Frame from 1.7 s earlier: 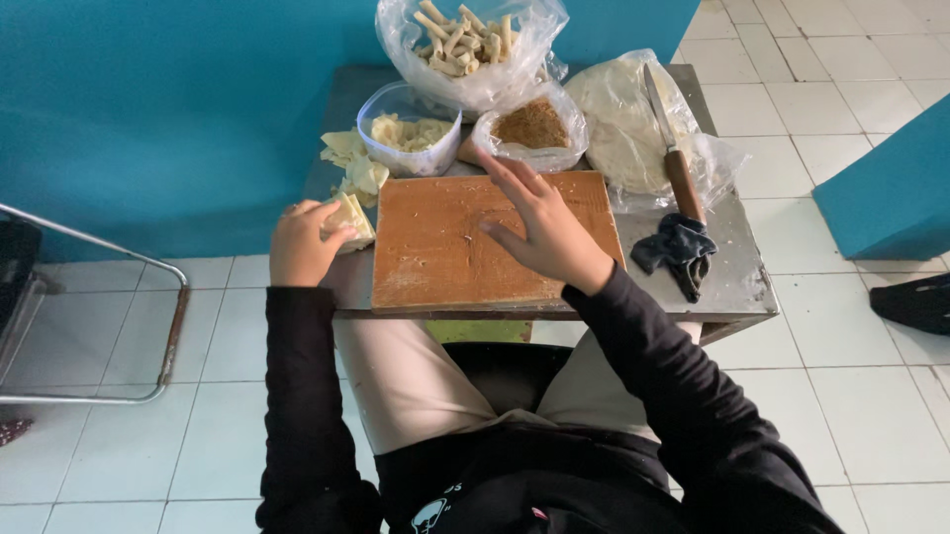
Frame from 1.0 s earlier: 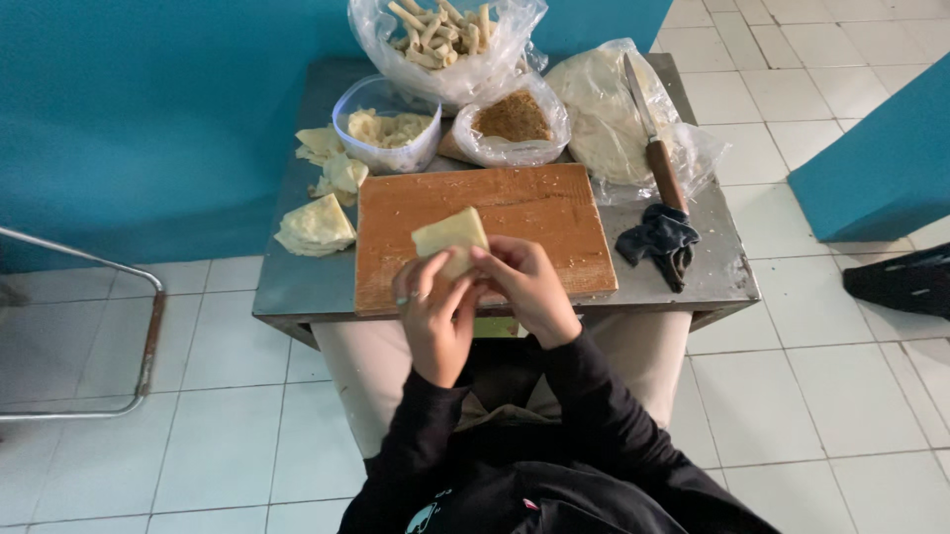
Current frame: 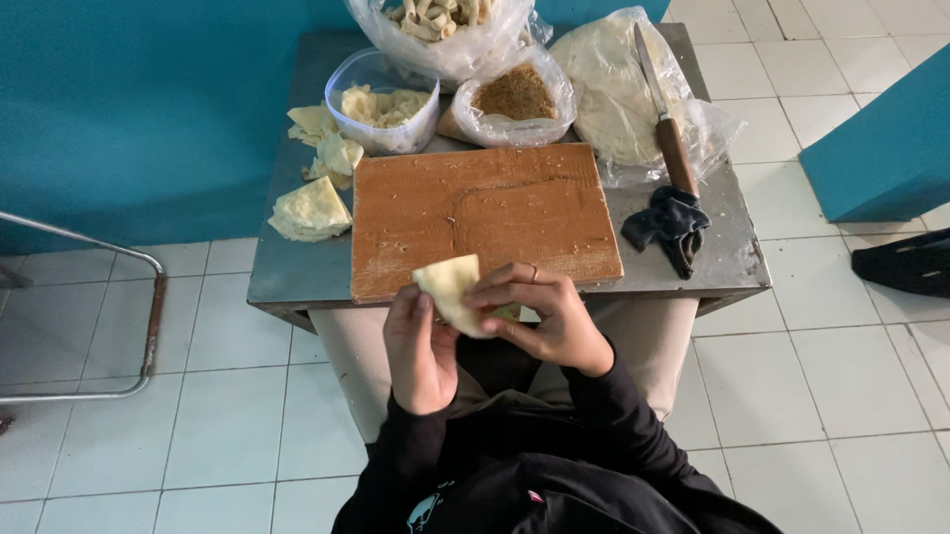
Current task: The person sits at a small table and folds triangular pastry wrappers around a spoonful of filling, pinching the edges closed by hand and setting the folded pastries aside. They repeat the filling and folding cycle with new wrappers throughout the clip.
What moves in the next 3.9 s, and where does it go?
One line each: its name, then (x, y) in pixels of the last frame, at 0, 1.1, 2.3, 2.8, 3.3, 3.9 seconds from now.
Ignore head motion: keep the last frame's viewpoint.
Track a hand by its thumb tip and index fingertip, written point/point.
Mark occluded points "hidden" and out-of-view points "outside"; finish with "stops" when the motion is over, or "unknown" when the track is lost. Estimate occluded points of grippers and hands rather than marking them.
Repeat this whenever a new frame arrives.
pale triangular pastry wrapper: (454, 292) (453, 292) (475, 301) (476, 315) (465, 307) (467, 317)
left hand: (423, 301)/(433, 288) (451, 309)/(430, 269) (475, 331)/(446, 294) (481, 318)/(471, 293) (452, 306)/(449, 313) (482, 321)/(468, 324)
right hand: (488, 322)/(474, 298) (483, 325)/(475, 295) (493, 285)/(501, 276) (492, 300)/(478, 279) (509, 274)/(496, 262) (479, 296)/(485, 287)

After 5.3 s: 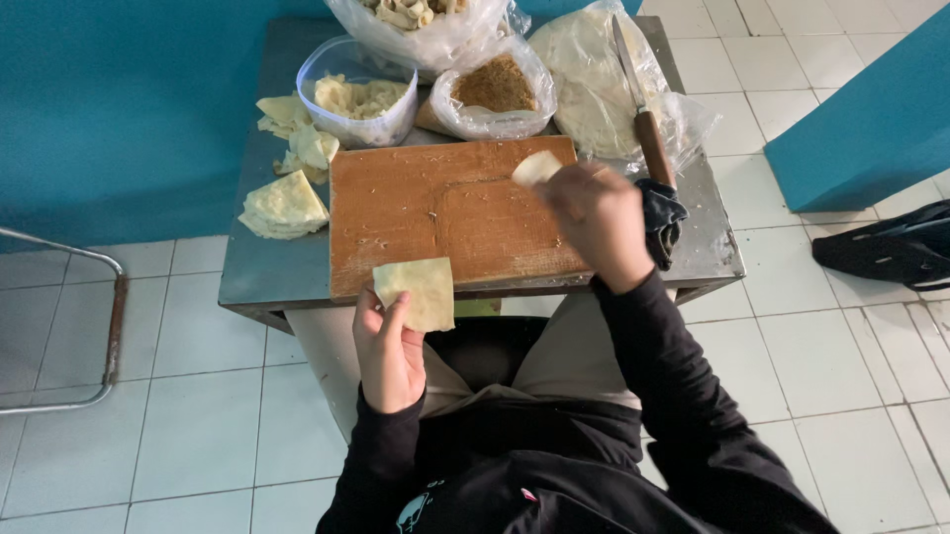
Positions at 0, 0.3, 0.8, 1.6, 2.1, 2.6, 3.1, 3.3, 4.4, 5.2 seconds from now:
pale triangular pastry wrapper: (537, 169) (518, 226) (524, 230) stops
pale triangular pastry wrapper: hidden hidden hidden hidden hidden (473, 298) (534, 242) (522, 174) (463, 197) (463, 197)
pale triangular pastry wrapper: (416, 294) (415, 284) (434, 273) (446, 290) (453, 298) (418, 307) (367, 294) (384, 280) (452, 277) (448, 295)
left hand: (402, 298)/(396, 272) (397, 297)/(393, 271) (391, 320)/(442, 270) (426, 312)/(407, 269) (447, 306)/(438, 292) (400, 310)/(415, 314) (349, 297)/(351, 281) (377, 292)/(362, 265) (433, 306)/(425, 272) (446, 305)/(427, 290)
right hand: (543, 193)/(551, 192) (532, 248)/(511, 239) (445, 316)/(452, 287) (473, 282)/(467, 284) (452, 303)/(460, 291) (500, 269)/(491, 277) (554, 210)/(539, 220) (529, 150)/(537, 163) (465, 273)/(455, 272) (466, 298)/(463, 296)

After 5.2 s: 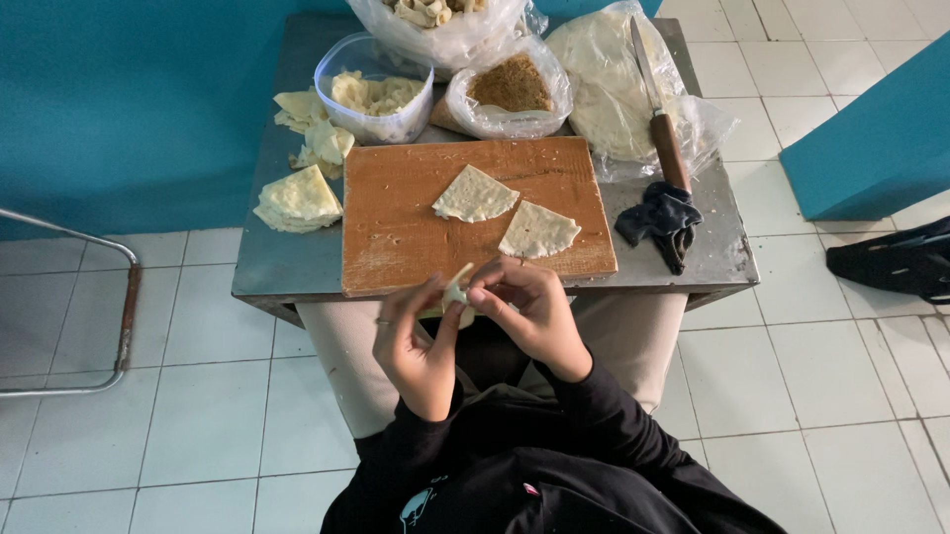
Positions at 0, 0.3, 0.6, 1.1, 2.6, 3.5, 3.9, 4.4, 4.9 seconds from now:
pale triangular pastry wrapper: (457, 292) (448, 267) (457, 285) (451, 286) (431, 303) (430, 243) (424, 246) (436, 249) (436, 249)
pale triangular pastry wrapper: hidden hidden hidden hidden (472, 295) (646, 253) (632, 239) (642, 197) (615, 192)
left hand: (455, 303)/(437, 287) (454, 305)/(446, 293) (447, 306)/(446, 297) (420, 303)/(420, 316) (424, 300)/(413, 318) (430, 227)/(415, 219) (403, 226)/(396, 205) (447, 202)/(425, 195) (453, 189)/(446, 172)
right hand: (475, 296)/(473, 294) (461, 298)/(463, 292) (473, 284)/(474, 281) (502, 257)/(484, 264) (487, 277)/(464, 264) (679, 236)/(678, 225) (675, 242)/(663, 211) (681, 190)/(674, 157) (652, 171)/(640, 162)

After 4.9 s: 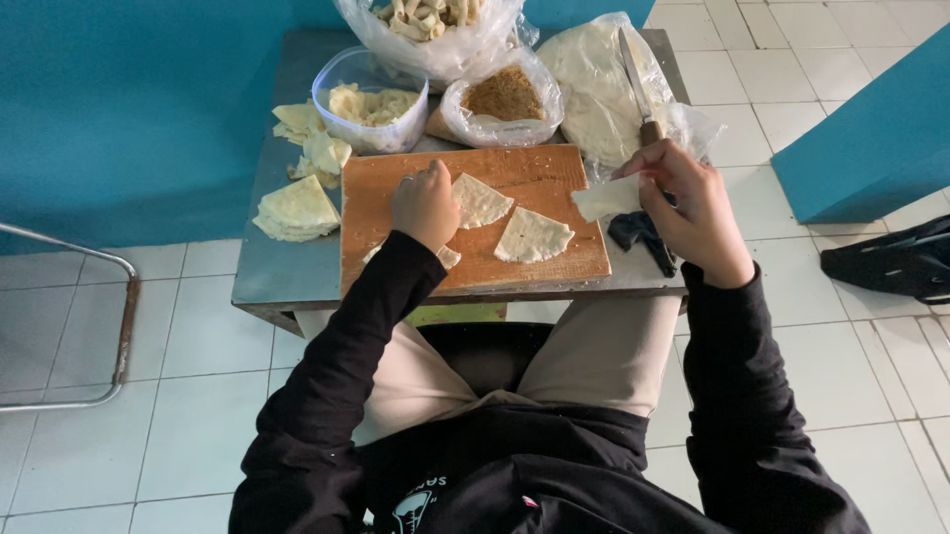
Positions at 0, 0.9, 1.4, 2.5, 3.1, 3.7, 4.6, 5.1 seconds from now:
pale triangular pastry wrapper: (479, 202) (444, 198) (440, 198) (430, 195) stops
pale triangular pastry wrapper: (607, 197) (547, 184) (513, 180) stops
small white plastic spoon: hidden hidden hidden hidden (509, 128) (506, 127) (504, 117) (514, 104)
left hand: (450, 198)/(443, 180) (418, 188)/(425, 175) (418, 191)/(419, 180) (490, 176)/(486, 167) (486, 201)/(493, 199) (490, 215)/(493, 202) (408, 274)/(409, 267) (405, 273)/(405, 268)
right hand: (644, 176)/(631, 168) (520, 168)/(513, 150) (522, 178)/(510, 137) (532, 186)/(532, 127) (544, 133)/(543, 121) (530, 121)/(536, 118) (532, 110)/(525, 104) (556, 101)/(553, 101)

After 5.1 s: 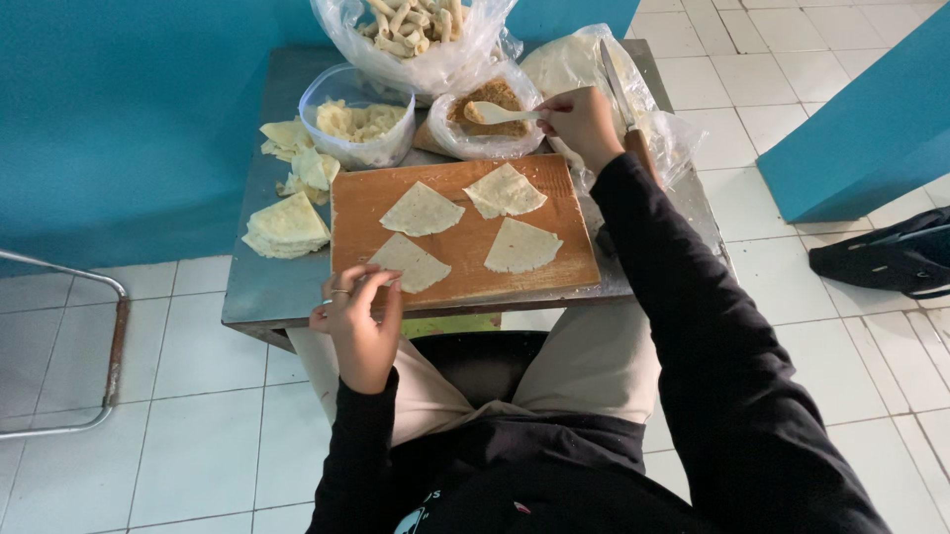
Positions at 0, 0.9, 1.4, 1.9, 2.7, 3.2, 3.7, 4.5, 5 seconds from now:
small white plastic spoon: (502, 114) (546, 226) (543, 230) (545, 230) (548, 218) (490, 123) (509, 116) (448, 187) (450, 193)
left hand: (397, 286)/(397, 281) (498, 259)/(498, 243) (502, 263)/(503, 257) (496, 267)/(509, 252) (492, 255)/(506, 236) (488, 269)/(485, 262) (399, 256)/(396, 256) (401, 231)/(400, 218) (403, 223)/(404, 210)
right hand: (543, 111)/(539, 111) (599, 211)/(587, 203) (604, 233)/(587, 221) (622, 232)/(595, 220) (617, 212)/(600, 207) (520, 112)/(512, 110) (554, 105)/(548, 104) (490, 171)/(481, 165) (498, 195)/(474, 179)

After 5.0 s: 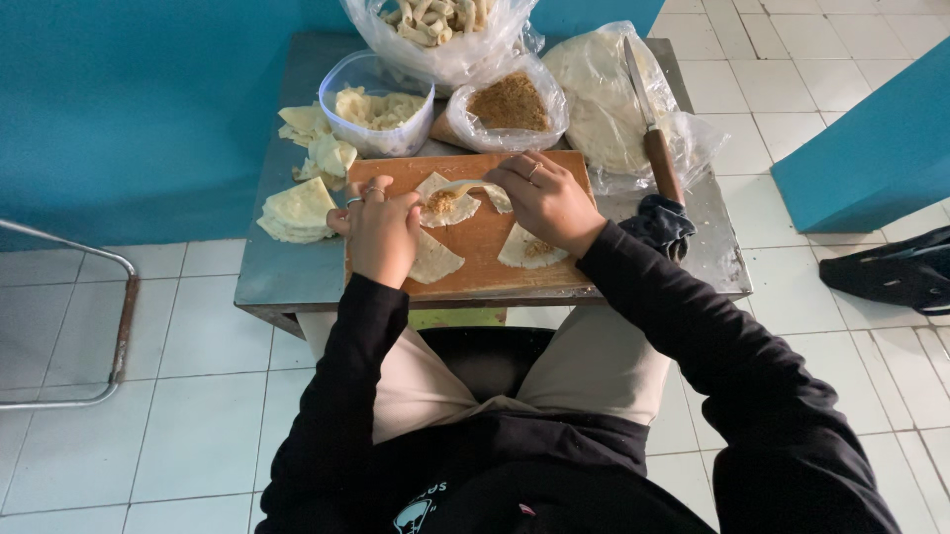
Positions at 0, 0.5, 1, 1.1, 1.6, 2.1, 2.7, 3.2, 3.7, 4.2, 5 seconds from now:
small white plastic spoon: (465, 185) (455, 180) (464, 182) (464, 183) (470, 181) (449, 238) (448, 231) (506, 122) (526, 114) (468, 224) (443, 234)
left hand: (415, 214)/(417, 201) (419, 217)/(417, 203) (433, 205)/(430, 204) (431, 203)/(430, 205) (431, 192)/(429, 191) (405, 256)/(391, 256) (395, 256)/(398, 254) (399, 247)/(411, 242) (393, 248)/(400, 244) (393, 260)/(410, 242) (391, 277)/(420, 254)
right hand: (512, 190)/(489, 173) (503, 175)/(487, 165) (509, 172)/(501, 166) (507, 173)/(499, 166) (512, 170)/(507, 161) (495, 236)/(482, 223) (508, 237)/(487, 220) (540, 112)/(530, 106) (575, 106)/(568, 104) (515, 204)/(506, 195) (487, 225)/(473, 217)

